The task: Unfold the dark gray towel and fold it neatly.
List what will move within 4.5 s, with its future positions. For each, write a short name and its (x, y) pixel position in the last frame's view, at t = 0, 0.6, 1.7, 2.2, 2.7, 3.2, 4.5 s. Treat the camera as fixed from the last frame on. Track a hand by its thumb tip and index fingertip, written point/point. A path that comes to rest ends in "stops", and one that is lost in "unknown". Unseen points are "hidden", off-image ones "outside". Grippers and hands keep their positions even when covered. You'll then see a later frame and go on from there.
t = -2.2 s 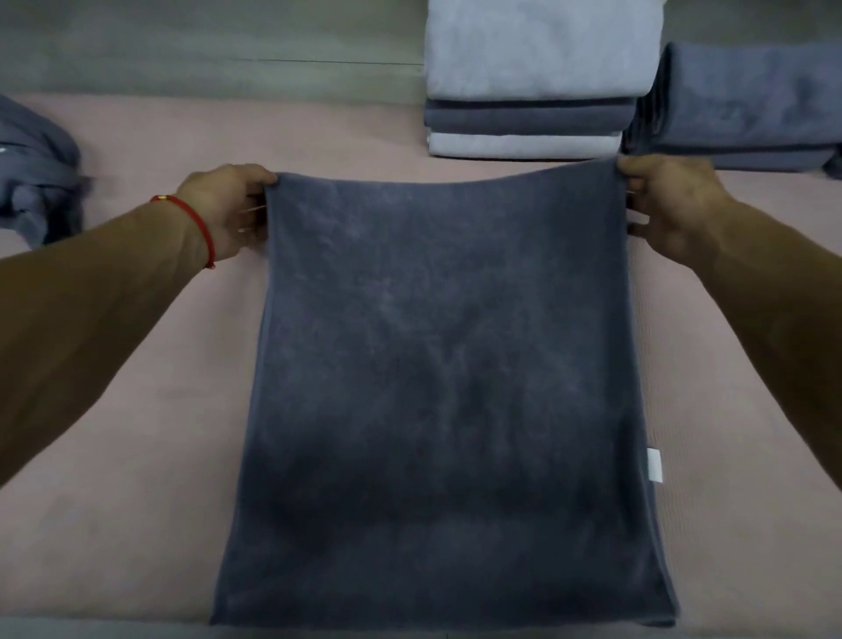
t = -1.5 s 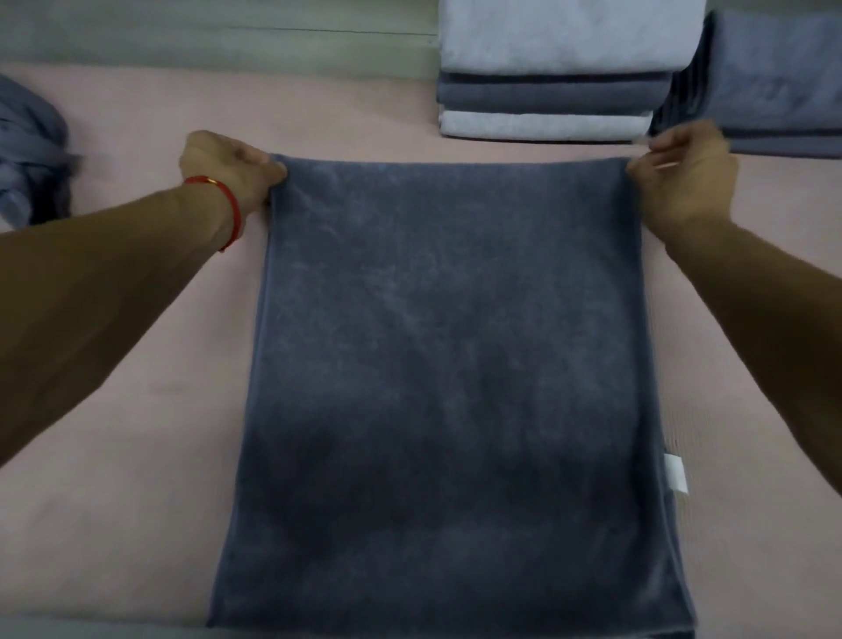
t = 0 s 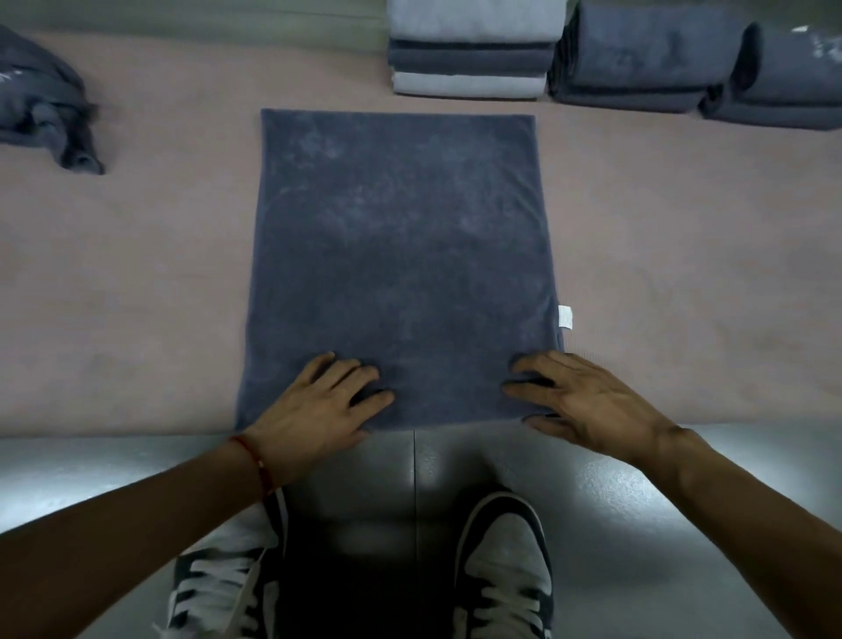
dark gray towel: (401, 270) (406, 247) (415, 255) (410, 243) (407, 237) (406, 240) (334, 230)
left hand: (362, 426)/(378, 393) (325, 375)/(321, 365) (247, 201)/(239, 202) (269, 163)/(265, 168) (353, 271)/(347, 232) (362, 261)/(354, 212) (357, 162)/(382, 179)
right hand: (528, 423)/(508, 385) (543, 303)/(546, 308) (566, 195)/(557, 203) (534, 168)/(541, 187) (413, 271)/(412, 230) (528, 221)/(555, 217) (359, 185)/(365, 180)

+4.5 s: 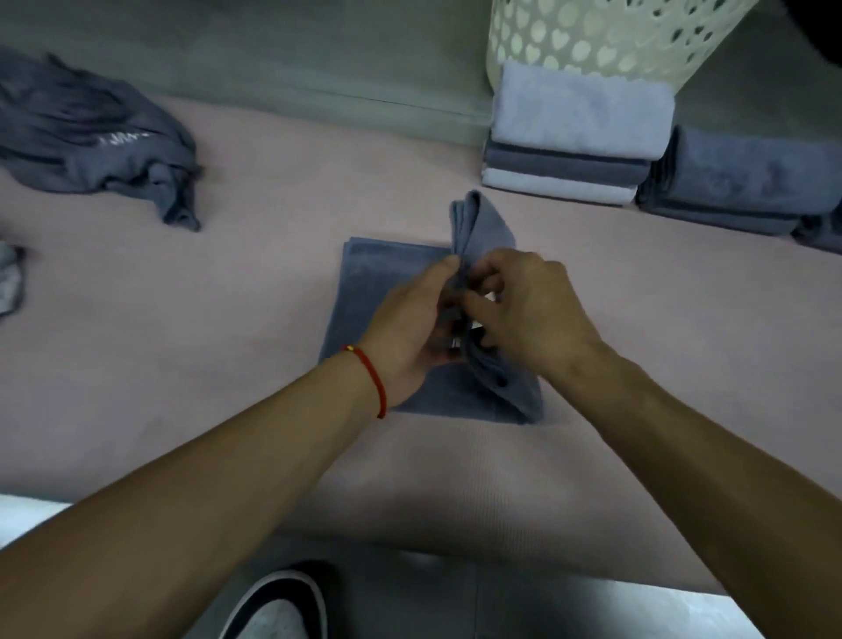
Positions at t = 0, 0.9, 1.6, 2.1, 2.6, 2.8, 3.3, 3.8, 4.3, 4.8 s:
dark gray towel: (428, 329) (414, 325) (469, 310) (502, 398) (503, 397) (503, 388) (510, 413) (495, 399) (481, 394) (493, 400)
left hand: (465, 267)/(484, 284) (351, 319)/(341, 290) (470, 404)/(462, 373) (487, 437)/(477, 370) (482, 411)/(474, 348) (516, 472)/(502, 409) (434, 460)/(451, 450) (410, 368)/(401, 373) (422, 365)/(395, 356) (429, 375)/(403, 378)
right hand: (462, 289)/(468, 284) (464, 280)/(488, 250) (540, 312)/(561, 295) (530, 403)/(532, 349) (537, 434)/(522, 370) (564, 478)/(529, 411) (578, 456)/(556, 438) (572, 372)/(578, 376) (501, 399)/(510, 359) (572, 385)/(592, 399)

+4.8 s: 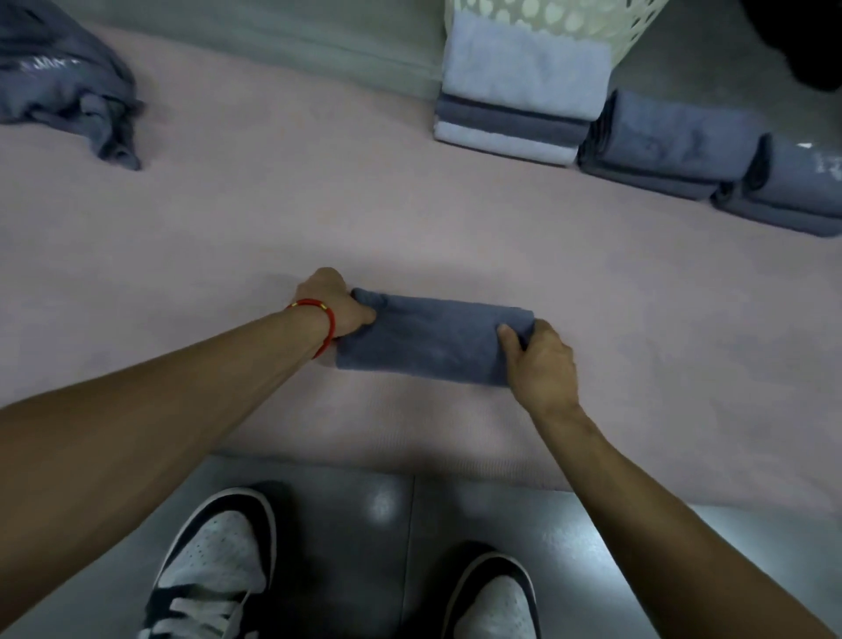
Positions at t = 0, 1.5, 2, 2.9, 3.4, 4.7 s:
dark gray towel: (434, 337) outside outside outside outside hidden
left hand: (375, 314)/(350, 316) (713, 29)/(694, 50) (636, 105)/(625, 96) (664, 137)/(645, 123) (675, 126)/(657, 115) (167, 277)/(146, 192)
right hand: (505, 324)/(524, 338) outside (764, 86)/(781, 72) (703, 122)/(696, 127) (708, 112)/(707, 113) (279, 309)/(278, 252)

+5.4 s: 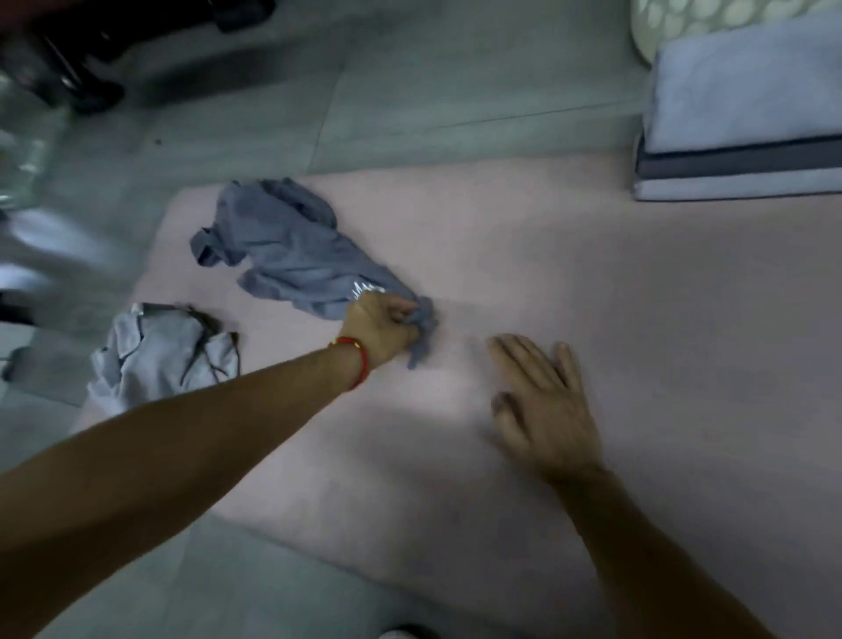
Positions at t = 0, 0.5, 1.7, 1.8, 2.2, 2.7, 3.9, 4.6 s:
dark gray towel: (305, 257) (313, 408) (503, 423) (495, 422) (534, 472) (559, 408) (799, 381) hidden
left hand: (407, 337)/(424, 326) (484, 432)/(486, 395) (410, 374)/(400, 320) (415, 384)/(410, 353) (493, 449)/(518, 408) (347, 388)/(358, 370) (471, 169)/(450, 165) unknown
right hand: (499, 400)/(494, 347) (574, 415)/(540, 409) (725, 592)/(665, 482) (706, 571)/(650, 489) (522, 439)/(491, 390) (405, 411)/(439, 390) unknown

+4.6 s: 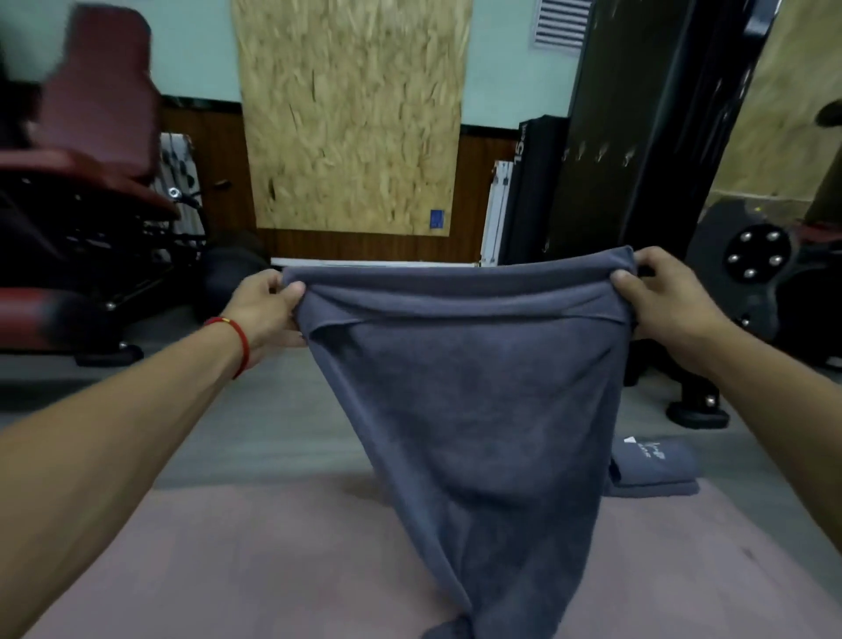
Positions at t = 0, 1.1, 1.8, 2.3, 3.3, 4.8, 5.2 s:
dark gray towel: (480, 422) (584, 568) (621, 634) (592, 622) (512, 591) outside outside
left hand: (302, 284)/(306, 288) (583, 386)/(577, 381) (661, 588)/(668, 573) outside/(402, 630) (345, 638)/(336, 627) outside outside
right hand: (615, 266)/(613, 269) outside outside outside outside (278, 515)/(277, 501) (186, 600)/(173, 553)

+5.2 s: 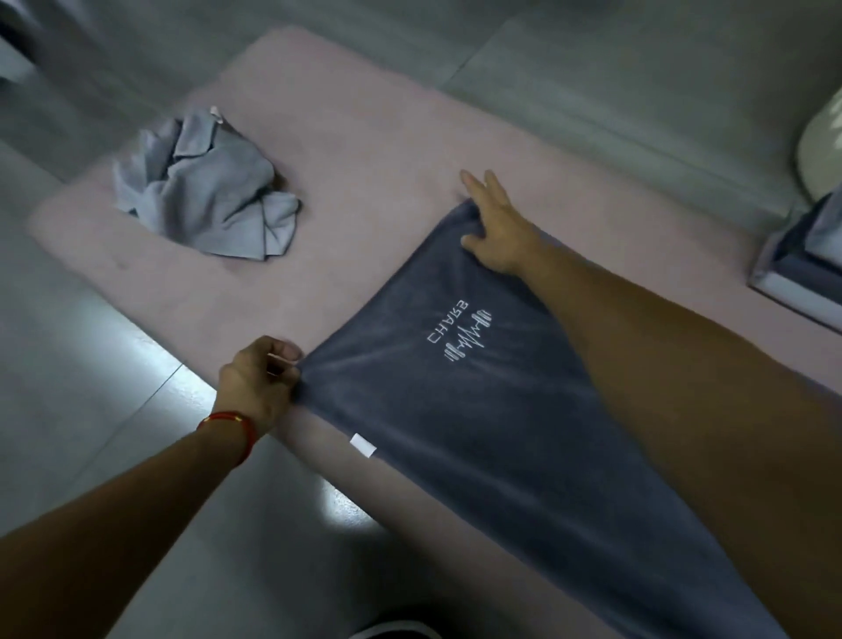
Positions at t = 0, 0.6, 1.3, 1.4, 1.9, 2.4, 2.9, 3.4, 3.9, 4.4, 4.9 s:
dark gray towel: (539, 428) (667, 468) (692, 481) (695, 487) (784, 558) (695, 513) (698, 508) (675, 486) (722, 531) (733, 549) (777, 554)
left hand: (287, 375)/(293, 364) (442, 416)/(449, 360) outside (650, 625)/outside outside (576, 566)/(610, 530) (361, 408)/(352, 377) (318, 380)/(321, 374) (489, 442)/(512, 440) (552, 243)/(566, 222) (584, 253)/(586, 244)
right hand: (465, 242)/(465, 183) (577, 453)/(587, 400) outside outside outside outside (526, 568)/(517, 494) (520, 526)/(520, 468) (510, 443)/(502, 445) (613, 531)/(614, 540) (704, 571)/(702, 566)

